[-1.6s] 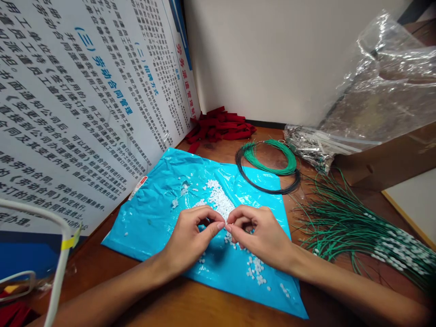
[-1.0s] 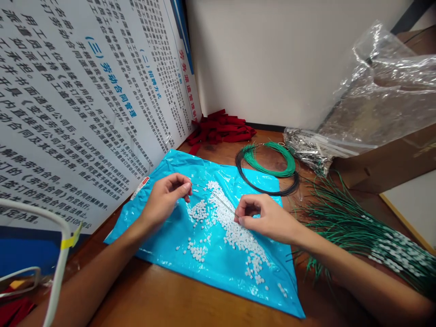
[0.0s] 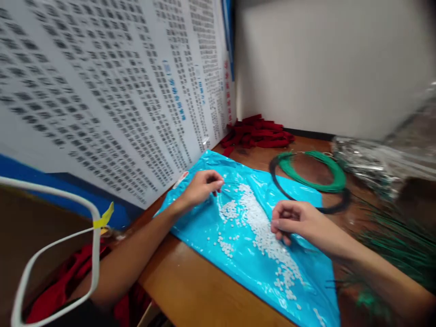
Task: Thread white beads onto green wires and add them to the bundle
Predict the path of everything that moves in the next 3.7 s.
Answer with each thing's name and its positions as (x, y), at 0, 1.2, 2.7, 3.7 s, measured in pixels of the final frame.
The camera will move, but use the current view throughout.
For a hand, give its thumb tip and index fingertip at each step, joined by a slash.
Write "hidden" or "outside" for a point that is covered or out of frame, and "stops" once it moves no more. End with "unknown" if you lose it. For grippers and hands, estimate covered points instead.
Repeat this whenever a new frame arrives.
thin green wire strand with white beads: (247, 202) (281, 238) (267, 190) hidden
left hand: (225, 184)/(222, 187) (280, 240)/(283, 240) (241, 189)/(239, 191) unknown

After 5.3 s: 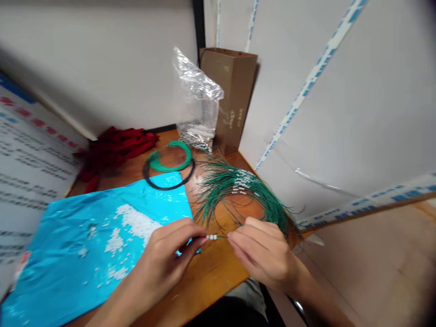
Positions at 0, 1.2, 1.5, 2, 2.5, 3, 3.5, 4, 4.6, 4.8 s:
thin green wire strand with white beads: (215, 237) (244, 193) (245, 191) (243, 193) hidden hidden hidden hidden hidden hidden
thin green wire strand: hidden hidden hidden hidden hidden hidden (163, 154) (160, 178) (170, 188) (169, 184)
left hand: (207, 240)/(213, 241) (217, 189)/(217, 191) (228, 183)/(228, 184) (228, 194)/(221, 193) (157, 220)/(157, 225) (152, 223)/(154, 230) stops

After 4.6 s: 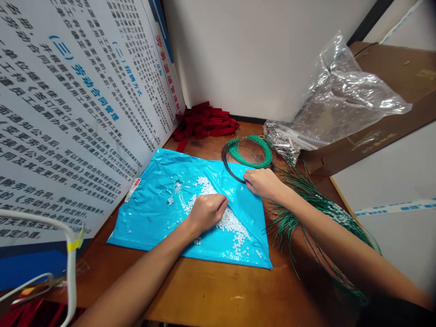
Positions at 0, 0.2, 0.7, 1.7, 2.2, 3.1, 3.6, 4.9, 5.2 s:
thin green wire strand: (245, 178) (247, 174) (235, 189) (226, 186) (225, 177) (230, 206) (232, 198) (235, 204) (233, 199)
left hand: (227, 202)/(223, 208) (227, 203)/(222, 208) (231, 204)/(234, 189) (202, 184)/(207, 187) (189, 175)/(188, 178) (225, 209)/(223, 212) (219, 198)/(216, 196) (225, 206)/(228, 202) (216, 195)/(219, 198)
right hand: (247, 182)/(248, 184) (248, 178)/(248, 178) (242, 193)/(240, 194) (252, 198)/(246, 197) (272, 189)/(264, 185) (235, 212)/(228, 203) (248, 205)/(244, 204) (244, 209)/(241, 210) (248, 206)/(246, 207)

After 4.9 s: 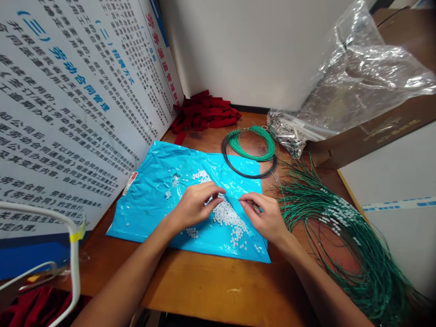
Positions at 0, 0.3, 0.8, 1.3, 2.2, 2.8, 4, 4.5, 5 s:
thin green wire strand: (233, 198) (230, 193) (229, 204) (231, 209) (233, 202) (236, 197) stops
left hand: (222, 200)/(226, 196) (213, 189)/(216, 191) (220, 201)/(223, 204) (225, 207)/(227, 211) (224, 199)/(229, 201) (224, 200)/(229, 197) (226, 198)/(228, 198) (226, 197)/(223, 187) (226, 198)/(227, 193)
right hand: (242, 203)/(239, 204) (246, 200)/(245, 201) (238, 210)/(236, 212) (238, 212)/(238, 216) (240, 205)/(239, 208) (245, 199)/(245, 203) (249, 194)/(250, 199) (243, 198)/(246, 203) (243, 198)/(246, 205)

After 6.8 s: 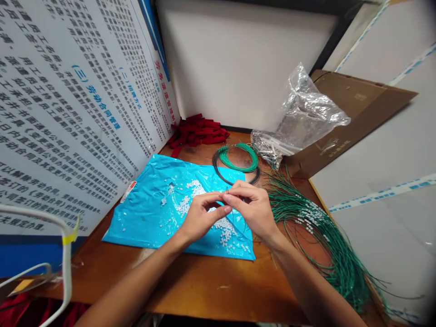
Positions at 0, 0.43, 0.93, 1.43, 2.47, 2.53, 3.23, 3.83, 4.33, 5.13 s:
thin green wire strand: (226, 198) (248, 205) (326, 189) (297, 177) (258, 180) (257, 180) (243, 198) (213, 207) (217, 213) (214, 218)
left hand: (232, 207)/(233, 203) (260, 213)/(261, 222) (250, 221)/(252, 234) (219, 210)/(219, 219) (208, 201)/(201, 206) (207, 200)/(201, 205) (202, 201)/(201, 206) (208, 211)/(210, 213) (210, 210)/(208, 218) (214, 216)/(212, 225)
right hand: (225, 196)/(222, 201) (243, 195)/(238, 196) unknown

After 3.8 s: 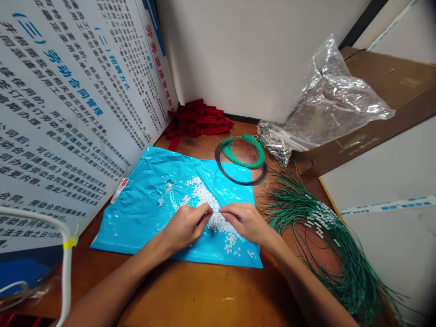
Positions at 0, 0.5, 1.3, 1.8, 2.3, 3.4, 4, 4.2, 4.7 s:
thin green wire strand: (217, 212) (222, 219) (219, 225) (220, 223) (220, 225) (220, 226) (246, 210) (261, 202) (209, 207)
left hand: (211, 216)/(213, 218) (214, 218)/(212, 226) (219, 224)/(217, 233) (215, 221)/(214, 230) (216, 223)/(220, 230) (217, 223)/(220, 228) (201, 205)/(204, 209) (194, 201)/(197, 204) (198, 208)/(202, 212)
right hand: (224, 215)/(218, 214) (238, 227)/(228, 221) (223, 234)/(218, 228) (228, 230)/(222, 228) (224, 226)/(222, 231) (223, 227)/(221, 231) (293, 213)/(294, 221) (332, 203)/(332, 211) (225, 214)/(216, 209)

